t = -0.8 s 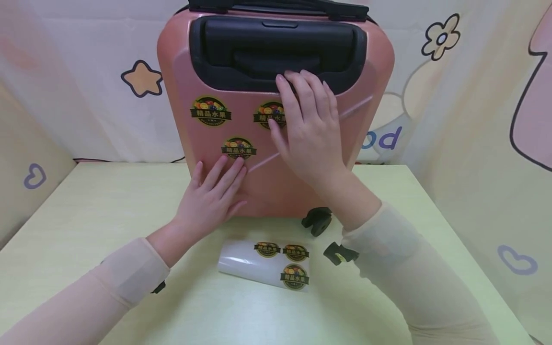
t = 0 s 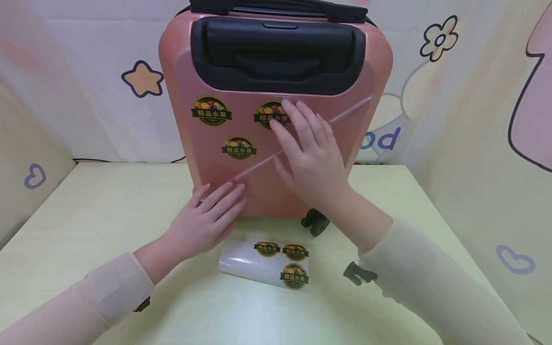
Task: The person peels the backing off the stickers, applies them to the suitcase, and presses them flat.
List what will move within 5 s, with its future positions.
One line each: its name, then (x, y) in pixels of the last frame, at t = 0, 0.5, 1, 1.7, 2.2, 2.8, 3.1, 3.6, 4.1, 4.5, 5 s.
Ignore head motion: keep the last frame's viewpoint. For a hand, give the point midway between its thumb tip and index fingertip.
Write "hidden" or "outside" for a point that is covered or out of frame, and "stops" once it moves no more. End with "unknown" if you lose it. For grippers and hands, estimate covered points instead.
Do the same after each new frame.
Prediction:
white sticker backing sheet: (263, 264) (263, 264) (263, 264) (263, 264) (264, 266) (264, 271) (265, 273) (264, 258) (273, 243) (275, 249) (274, 269)
round fruit sticker: (267, 248) (267, 248) (267, 248) (267, 248) (268, 251) (267, 256) (269, 259) (270, 253) (277, 235) (282, 238) (284, 246)
left hand: (246, 207) (246, 222) (249, 233) (262, 239) (266, 242) (264, 250) (262, 245) (263, 245) (271, 236) (277, 240) (280, 248)
right hand: (277, 141) (287, 208) (290, 238) (285, 246) (285, 248) (286, 251) (287, 251) (282, 239) (280, 239) (279, 240) (279, 248)

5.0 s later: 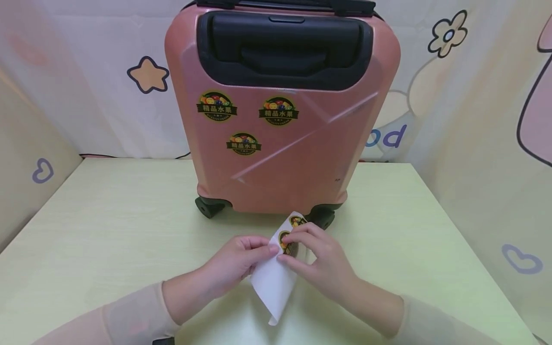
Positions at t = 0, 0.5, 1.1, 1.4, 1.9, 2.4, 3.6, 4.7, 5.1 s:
round fruit sticker: (288, 242) (284, 239) (279, 235) (280, 232) (282, 238) (285, 238) (289, 235) (288, 222) (295, 215)
left hand: (283, 245) (286, 241) (285, 241) (284, 240) (277, 240) (267, 236) (260, 231) (300, 237) (299, 233)
right hand: (282, 245) (283, 242) (285, 241) (287, 240) (291, 239) (297, 236) (301, 230) (303, 223) (301, 221)

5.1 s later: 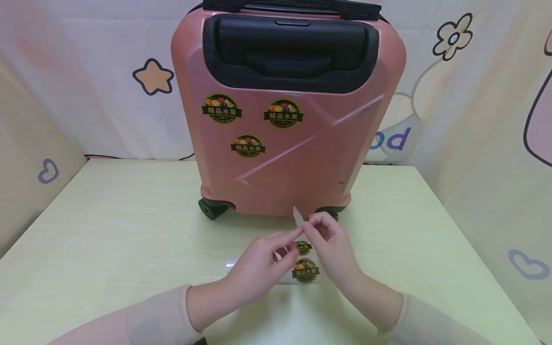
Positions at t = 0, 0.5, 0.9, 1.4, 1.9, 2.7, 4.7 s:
round fruit sticker: (298, 218) (295, 213) (288, 212) (283, 210) (283, 199) (268, 182) (267, 183)
left hand: (303, 235) (289, 222) (276, 212) (269, 209) (233, 176) (229, 165) (232, 164)
right hand: (305, 224) (302, 224) (302, 220) (300, 219) (298, 207) (284, 191) (282, 192)

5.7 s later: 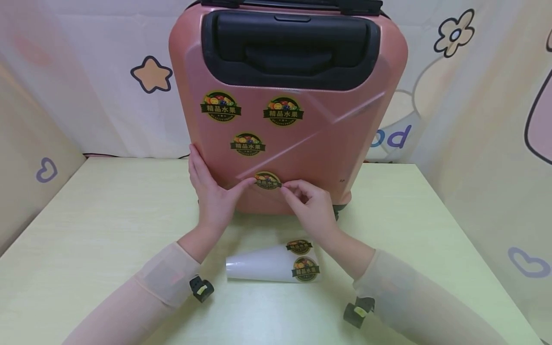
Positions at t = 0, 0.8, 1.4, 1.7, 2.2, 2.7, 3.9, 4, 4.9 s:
left hand: (231, 161) (230, 162) (258, 190) (262, 187) (258, 188) (256, 196) (265, 194) (270, 194) (274, 190)
right hand: (285, 190) (292, 180) (291, 94) (289, 98) stops

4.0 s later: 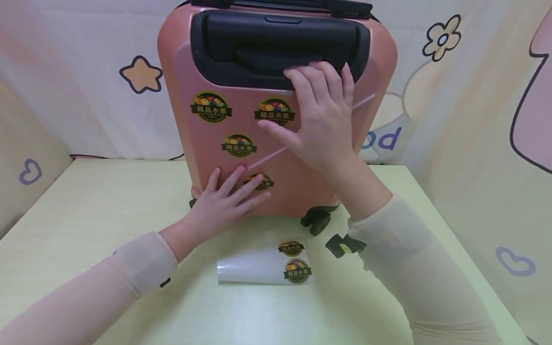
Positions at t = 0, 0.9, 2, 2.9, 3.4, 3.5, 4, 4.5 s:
left hand: (262, 195) (267, 191) (278, 191) (281, 193) (275, 192) (275, 193) (277, 198) (271, 207)

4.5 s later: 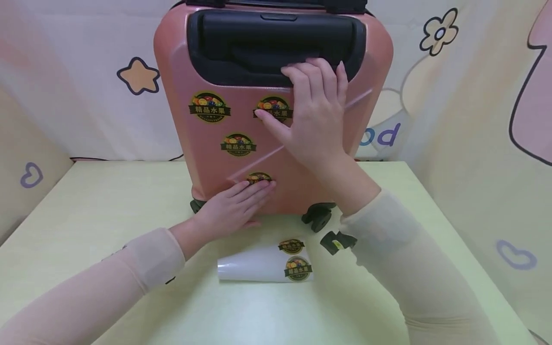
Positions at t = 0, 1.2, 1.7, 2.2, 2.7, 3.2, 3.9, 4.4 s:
white sticker backing sheet: (265, 264) (265, 264) (265, 264) (267, 263) (265, 263) (263, 261) (260, 255) (259, 246)
left hand: (272, 205) (254, 228) (256, 244) (272, 264) (282, 266) (287, 272) (285, 264) (287, 257)
right hand: (274, 94) (277, 147) (306, 237) (306, 250) (306, 252) (304, 247) (302, 242) (300, 242)

